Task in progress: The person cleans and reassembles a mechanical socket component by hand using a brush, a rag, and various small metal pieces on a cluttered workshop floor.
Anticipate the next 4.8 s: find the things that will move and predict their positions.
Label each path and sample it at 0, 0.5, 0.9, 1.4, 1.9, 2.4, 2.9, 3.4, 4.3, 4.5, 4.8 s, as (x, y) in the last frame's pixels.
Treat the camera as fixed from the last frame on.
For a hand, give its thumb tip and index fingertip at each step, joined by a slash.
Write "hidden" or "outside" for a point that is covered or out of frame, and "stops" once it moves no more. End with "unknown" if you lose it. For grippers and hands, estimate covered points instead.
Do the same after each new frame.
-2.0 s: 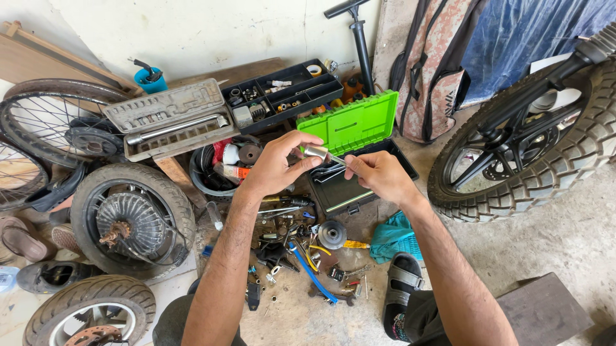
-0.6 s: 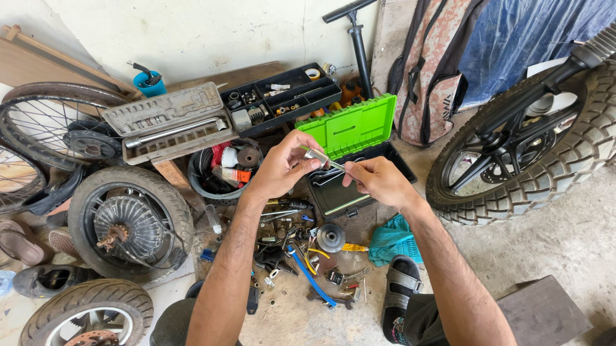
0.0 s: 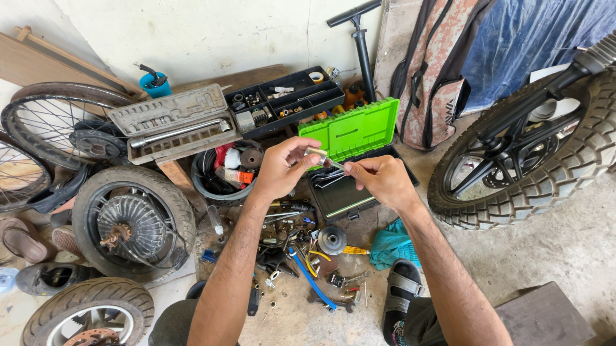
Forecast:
chrome socket: (317, 154) (297, 155) (295, 155) (285, 149) (296, 161) (292, 168) (299, 168) (304, 166) (295, 170) (297, 168) (306, 176)
red-handled toothbrush: (360, 173) (362, 154) (347, 169) (367, 163) (355, 170) (350, 176) (342, 182) (349, 176) (357, 178) stops
left hand: (317, 159)/(318, 146) (283, 135)/(308, 145) (282, 138)/(305, 146) (274, 139)/(289, 140) (291, 150)/(298, 164) (290, 152)/(288, 175) (298, 164)/(302, 161) (306, 175)/(305, 159) (297, 180)/(301, 167) (298, 179)/(300, 166) (306, 184)/(309, 170)
right hand: (346, 166)/(349, 171) (359, 159)/(361, 149) (333, 173)/(336, 164) (355, 161)/(360, 157) (335, 176)/(337, 169) (333, 180)/(335, 176) (328, 183)/(330, 177) (341, 173)/(342, 177) (350, 178)/(353, 176) (351, 173)/(355, 176) (342, 179)/(343, 177)

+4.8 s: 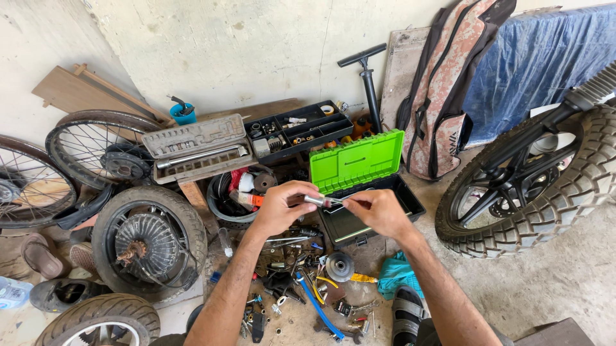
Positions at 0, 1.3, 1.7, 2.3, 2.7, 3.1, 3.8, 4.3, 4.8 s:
chrome socket: (314, 200) (311, 197) (301, 192) (303, 196) (300, 202) (295, 193) (276, 184) (294, 184) (304, 182)
red-handled toothbrush: (360, 204) (362, 203) (358, 201) (363, 191) (357, 193) (359, 190) (351, 192) stops
left hand: (314, 207)/(317, 194) (311, 205)/(314, 192) (302, 200)/(305, 187) (298, 191)/(307, 194) (296, 189)/(303, 204) (287, 183)/(302, 192) (262, 182)/(280, 161) (290, 185)/(295, 171) (315, 194)/(307, 160)
right hand: (348, 203)/(348, 202) (343, 205)/(346, 197) (342, 205)/(345, 197) (345, 201)/(348, 194) (340, 204)/(342, 195) (341, 195)/(344, 190) (348, 190)/(340, 194) (343, 191)/(338, 181) (345, 194)/(341, 184)

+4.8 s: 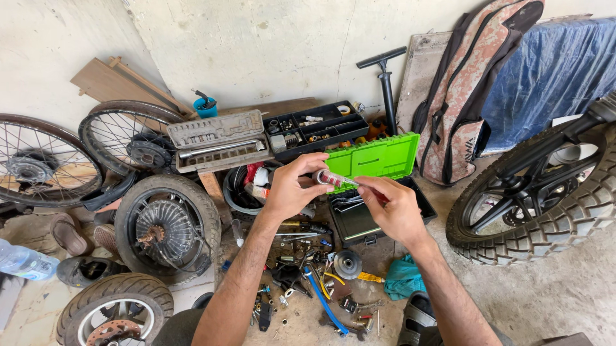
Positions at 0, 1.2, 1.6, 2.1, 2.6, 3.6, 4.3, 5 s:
chrome socket: (321, 177) (319, 191) (322, 195) (325, 195) (328, 201) (329, 197) (327, 197) (332, 203)
red-handled toothbrush: (367, 187) (374, 198) (371, 201) (368, 209) (376, 203) (371, 207) (366, 209) (366, 212)
left hand: (331, 189)/(326, 155) (329, 200)/(330, 185) (333, 205)/(334, 189) (335, 206)/(333, 190) (334, 213)/(338, 195) (329, 196)/(334, 192) (333, 194)/(325, 194) (333, 207)/(329, 198)
right hand: (361, 190)/(358, 180) (357, 204)/(350, 193) (355, 205)/(348, 192) (351, 207)/(345, 195) (363, 210)/(350, 197) (352, 203)/(355, 199) (341, 205)/(348, 205) (340, 207)/(344, 209)

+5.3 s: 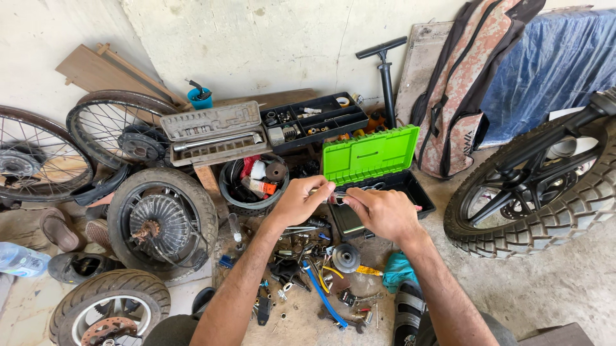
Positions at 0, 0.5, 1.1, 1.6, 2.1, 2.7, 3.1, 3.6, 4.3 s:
chrome socket: (326, 192) (330, 196) (306, 186) (310, 191) (319, 200) (324, 193) (322, 185) (321, 187) (315, 186)
red-handled toothbrush: (372, 200) (377, 199) (391, 200) (371, 197) (370, 190) (364, 209) stops
left hand: (333, 187)/(332, 194) (334, 187)/(330, 196) (307, 165)/(315, 189) (312, 169)/(312, 187) (321, 180)/(326, 195) (324, 178)/(322, 186) (329, 185)/(328, 179) (331, 190)/(328, 189) (314, 195)/(315, 178)
right hand: (345, 201)/(349, 194) (350, 201)/(352, 194) (372, 195)/(374, 195) (353, 202)/(353, 192) (364, 205)/(350, 194) (348, 206)/(347, 208) (353, 200)/(348, 215) (350, 198)/(351, 200) (351, 203)/(350, 194)

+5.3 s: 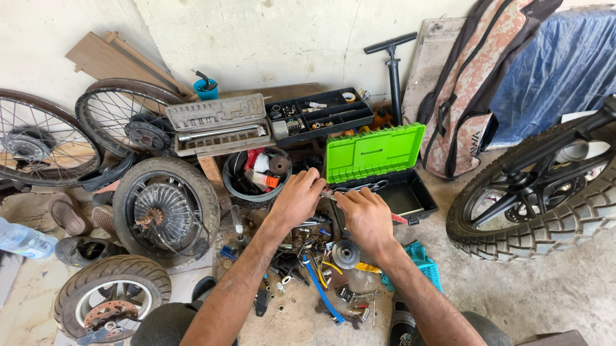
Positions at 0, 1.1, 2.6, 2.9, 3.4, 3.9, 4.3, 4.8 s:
chrome socket: (321, 189) (318, 207) (274, 233) (269, 234) (257, 217) (236, 198) (211, 192) (172, 177)
red-handled toothbrush: (365, 206) (364, 225) (353, 226) stops
black rag: (288, 263) (288, 263) (288, 263) (289, 264) (284, 258) (249, 216) (224, 208) (175, 210)
left hand: (318, 194)/(322, 183) (323, 216)/(316, 209) (276, 241)/(271, 235) (274, 241)/(269, 235) (266, 221)/(257, 218) (242, 198)/(240, 200) (211, 190)/(215, 195) (166, 176)/(174, 182)
right hand: (340, 206)/(337, 195) (356, 221)/(359, 218) (301, 256)/(305, 254) (300, 267)/(308, 262) (291, 250)/(292, 254) (273, 185)/(276, 186) (262, 158)/(260, 162) (208, 213)/(200, 182)

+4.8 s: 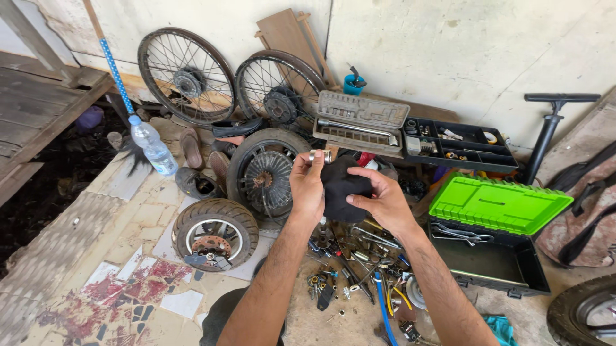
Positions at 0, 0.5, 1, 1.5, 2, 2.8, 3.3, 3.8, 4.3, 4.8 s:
chrome socket: (320, 156) (331, 162) (332, 157) (320, 153) (329, 155) (334, 162) (335, 165) (326, 159) (331, 170) (343, 171)
black rag: (345, 189) (355, 173) (325, 171) (309, 166) (322, 169) (331, 181) (335, 184) (329, 192) (332, 191) (359, 214)
left hand: (316, 153)/(319, 161) (330, 163)/(326, 162) (327, 163)/(329, 155) (320, 163)/(317, 150) (329, 167)/(328, 150) (338, 173)/(332, 153) (334, 170)/(339, 156) (315, 163)/(321, 162) (330, 168)/(334, 172) (340, 179)/(341, 176)
right hand: (346, 199)/(345, 169) (361, 157)/(363, 156) (336, 167)/(336, 149) (326, 172)/(329, 147) (342, 152)/(334, 142) (349, 155)/(341, 148) (347, 159)/(346, 157) (344, 176)/(344, 165) (344, 176)/(345, 166) (357, 179)/(353, 180)

